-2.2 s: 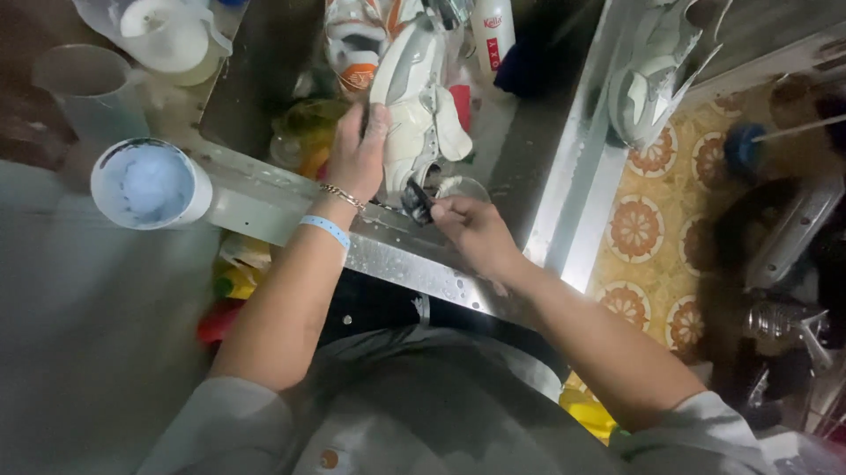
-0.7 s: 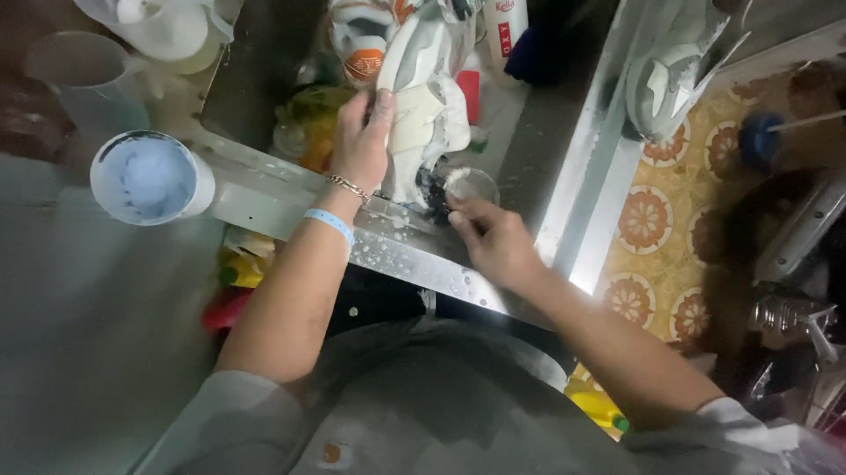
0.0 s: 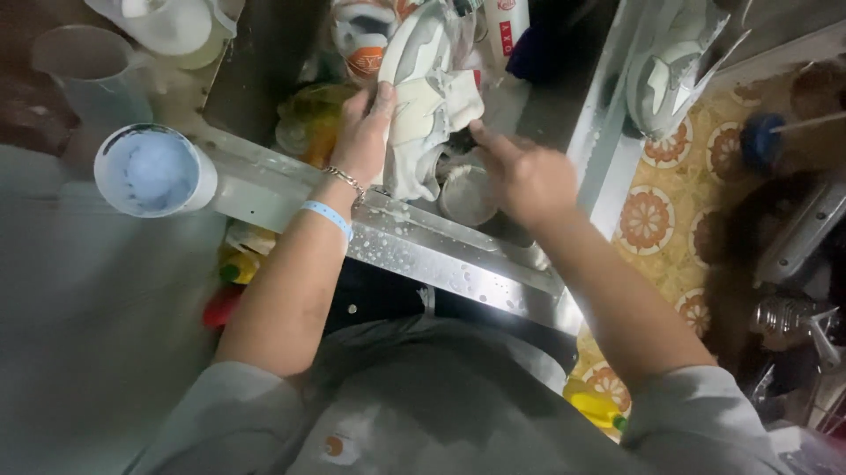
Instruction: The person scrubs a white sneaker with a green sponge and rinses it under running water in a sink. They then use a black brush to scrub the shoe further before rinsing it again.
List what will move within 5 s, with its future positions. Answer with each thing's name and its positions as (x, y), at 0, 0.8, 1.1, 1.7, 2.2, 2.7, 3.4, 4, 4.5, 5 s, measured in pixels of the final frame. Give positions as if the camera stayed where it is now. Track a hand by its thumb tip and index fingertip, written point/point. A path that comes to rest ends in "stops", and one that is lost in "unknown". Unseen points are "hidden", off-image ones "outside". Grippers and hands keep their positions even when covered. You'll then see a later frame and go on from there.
white and grey sneaker: (423, 102) (427, 107) (430, 111) (432, 113) (433, 112) (438, 105) (435, 134) (441, 137) (436, 127) (436, 130)
black scrub brush: (468, 137) (475, 154) (492, 147) (486, 139) (477, 154) (454, 209) (445, 217) (446, 218) (453, 217) (451, 213)
left hand: (385, 83)/(402, 94) (394, 86)/(394, 118) (396, 87)/(396, 120) (403, 88)/(409, 118) (402, 93)/(402, 123) (400, 95)/(402, 124) (402, 155)/(409, 146) (393, 151)/(406, 123) (396, 141)/(389, 164) (399, 135)/(392, 154)
right hand: (477, 163)/(472, 133) (487, 170)/(477, 145) (496, 156)/(488, 140) (507, 135)/(508, 131) (481, 167)/(489, 163) (469, 224)/(465, 229) (461, 228)/(461, 225) (465, 232)/(463, 225) (471, 240)/(463, 216) (471, 232)/(465, 213)

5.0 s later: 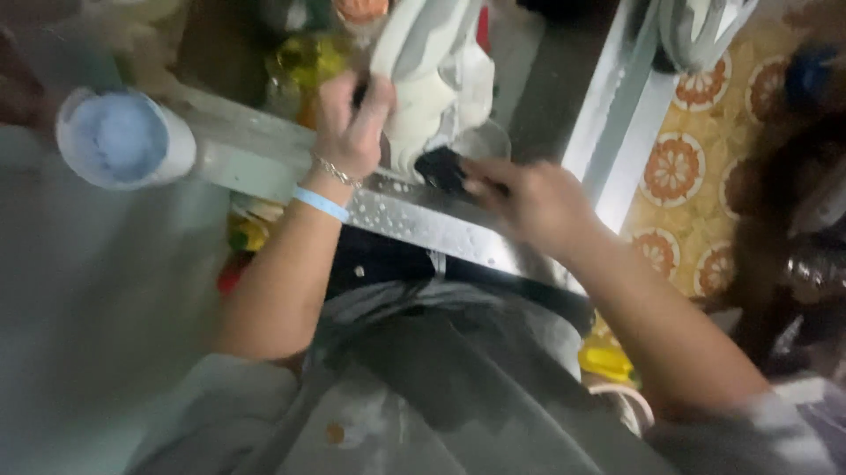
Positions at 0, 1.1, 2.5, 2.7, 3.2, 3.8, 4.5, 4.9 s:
white and grey sneaker: (430, 77) (423, 104) (440, 157) (457, 158) (454, 164) (460, 201) (450, 219) (449, 215)
black scrub brush: (452, 173) hidden (541, 132) (547, 135) (505, 145) (487, 129) (549, 189) (593, 101)
left hand: (385, 85)/(383, 109) (377, 117)/(357, 100) (456, 198)/(416, 193) (462, 193)/(427, 197) (474, 191)/(438, 197) (495, 201)/(471, 231) (453, 95)/(449, 122) (445, 98)/(457, 81)
right hand: (474, 194)/(467, 173) (474, 172)/(476, 160) (558, 175)/(559, 130) (554, 185)/(566, 141) (519, 182)/(525, 170) (489, 169)/(490, 136) (559, 189)/(569, 165) (739, 45)/(703, 36)

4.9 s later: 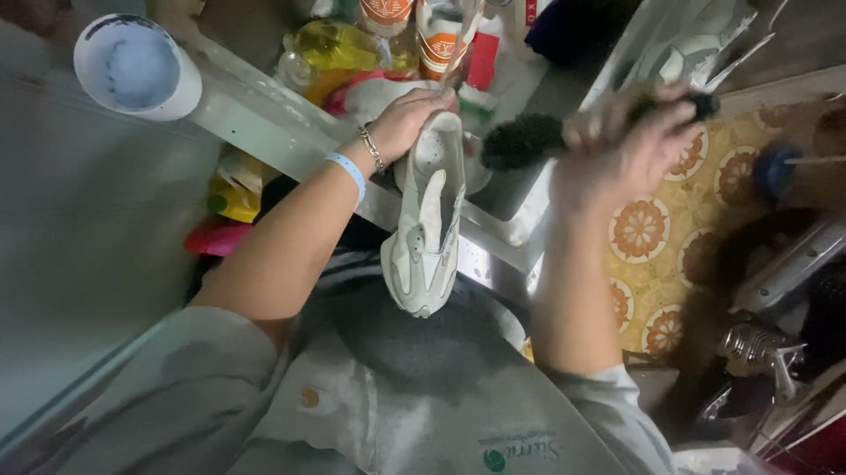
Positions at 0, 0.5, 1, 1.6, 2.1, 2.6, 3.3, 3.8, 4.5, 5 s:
white and grey sneaker: (426, 215) (425, 230) (422, 235) (419, 238) (415, 239) (416, 239) (407, 240) (438, 181) (464, 35) (520, 8)
black scrub brush: (562, 133) (491, 97) (472, 113) (487, 104) (453, 137) (497, 104) (451, 133) (499, 149) (460, 154) (460, 154)
left hand: (444, 108)/(458, 96) (453, 130)/(455, 130) (451, 135)/(459, 131) (436, 133)/(456, 121) (432, 134)/(458, 113) (442, 134)/(453, 135) (448, 140)/(454, 139) (419, 76)/(423, 69) (380, 39)/(392, 57) outside/(386, 14)
right hand: (679, 113)/(653, 99) (572, 9)/(560, 32) (530, 10)/(524, 41) (547, 6)/(541, 32) (557, 39)/(536, 55) (589, 17)/(558, 46) (526, 33)/(516, 52) (525, 92)/(554, 81) (458, 29)/(507, 26) outside/(572, 7)

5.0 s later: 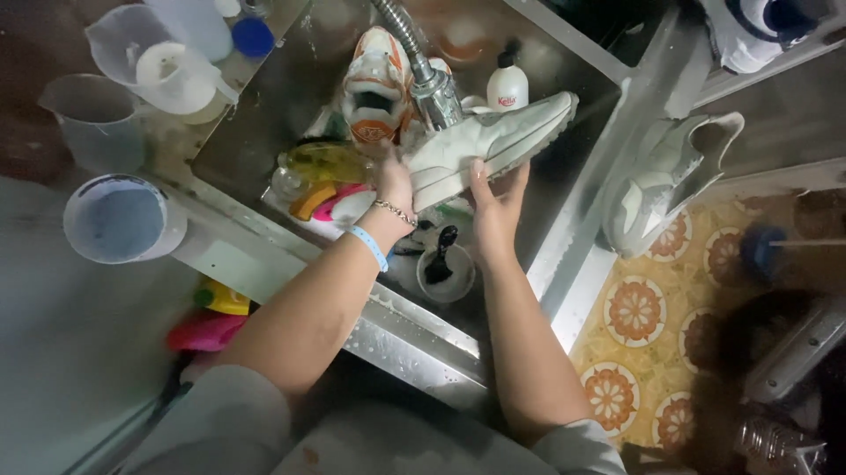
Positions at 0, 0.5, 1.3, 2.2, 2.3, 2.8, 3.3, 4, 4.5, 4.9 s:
white and grey sneaker: (482, 148) (461, 149) (375, 159) (327, 128) (328, 132) (360, 271) (365, 290) (347, 312) (349, 307) (356, 296)
white shoe insole: (354, 208) hidden hidden (427, 188) (423, 197) (453, 214) (428, 340) hidden hidden hidden
left hand: (375, 117)/(366, 142) (411, 210)/(414, 133) (363, 187)/(355, 119) (338, 146)/(277, 89) (333, 155)/(277, 99) (355, 262)/(340, 212) (338, 231)/(330, 240) (338, 248)/(339, 260) (341, 259)/(348, 251) (349, 259)/(352, 248)
right hand: (475, 150)/(529, 147) (468, 136)/(456, 149) (375, 165)/(369, 156) (420, 192)/(421, 177) (414, 203)/(413, 188) (428, 223)/(455, 196) (441, 334)/(422, 313) (381, 319)/(392, 336) (355, 325)/(360, 308) (386, 328)/(368, 288)

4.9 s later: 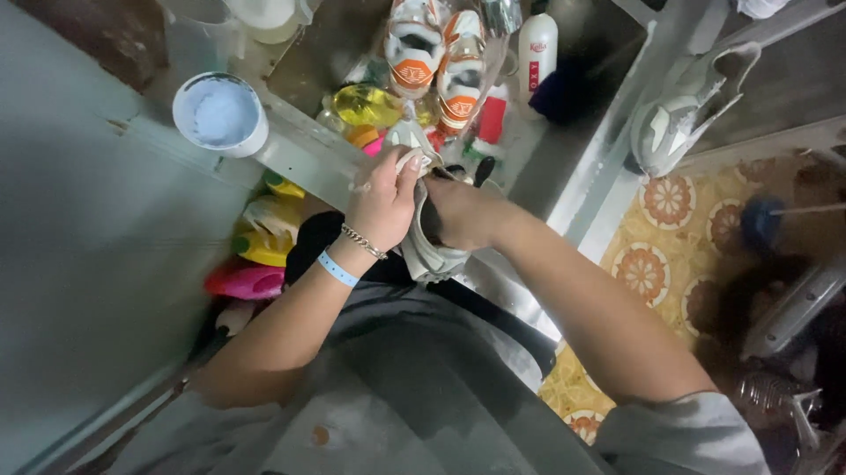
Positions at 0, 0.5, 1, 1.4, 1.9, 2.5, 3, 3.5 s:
white and grey sneaker: (418, 201) (431, 199) (456, 185) (482, 97) (487, 76) (485, 82) (474, 95) (486, 79)
left hand: (418, 159)/(416, 156) (423, 167)/(418, 166) (443, 181)/(470, 195) (452, 105)/(471, 127) (462, 86)/(468, 114) (467, 95)/(446, 56) (451, 119)/(453, 58) (465, 89)/(465, 46)
right hand: (443, 231)/(425, 199) (445, 226)/(437, 236) (468, 209)/(474, 156) (481, 148)/(516, 84) (477, 125)/(502, 50) (470, 92)/(505, 69) (459, 112)/(488, 85) (472, 93)/(498, 56)

